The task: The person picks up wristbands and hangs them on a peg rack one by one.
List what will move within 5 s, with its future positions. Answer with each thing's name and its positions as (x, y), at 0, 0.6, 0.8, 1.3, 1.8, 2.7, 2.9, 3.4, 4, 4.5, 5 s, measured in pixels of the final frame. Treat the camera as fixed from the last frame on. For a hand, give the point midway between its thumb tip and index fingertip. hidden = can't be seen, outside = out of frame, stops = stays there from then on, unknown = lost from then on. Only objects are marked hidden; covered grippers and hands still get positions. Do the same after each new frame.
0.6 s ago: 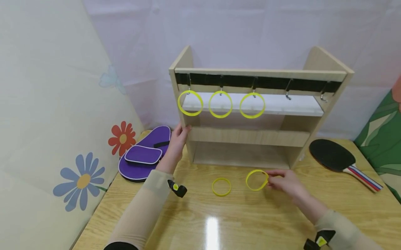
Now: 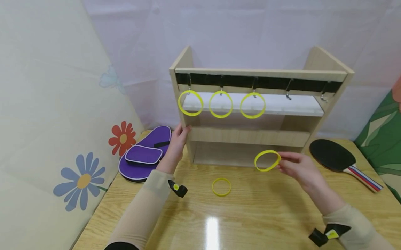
yellow silicone wristband: (268, 160) (282, 136) (286, 128) (290, 109) (287, 107) stops
right hand: (264, 157) (279, 137) (283, 128) (286, 112) (282, 109) (268, 127) (260, 136) (243, 152) (230, 167) (221, 173) (218, 176)

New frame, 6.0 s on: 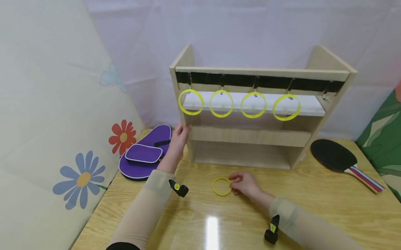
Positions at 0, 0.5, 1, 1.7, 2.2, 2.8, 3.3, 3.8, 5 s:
yellow silicone wristband: (222, 187) (225, 189) (236, 182) (261, 165) (284, 152) (310, 127) (326, 110) (326, 109) (320, 111)
right hand: (217, 181) (219, 182) (231, 178) (253, 162) (277, 150) (304, 131) (320, 119) (321, 119) (303, 126)

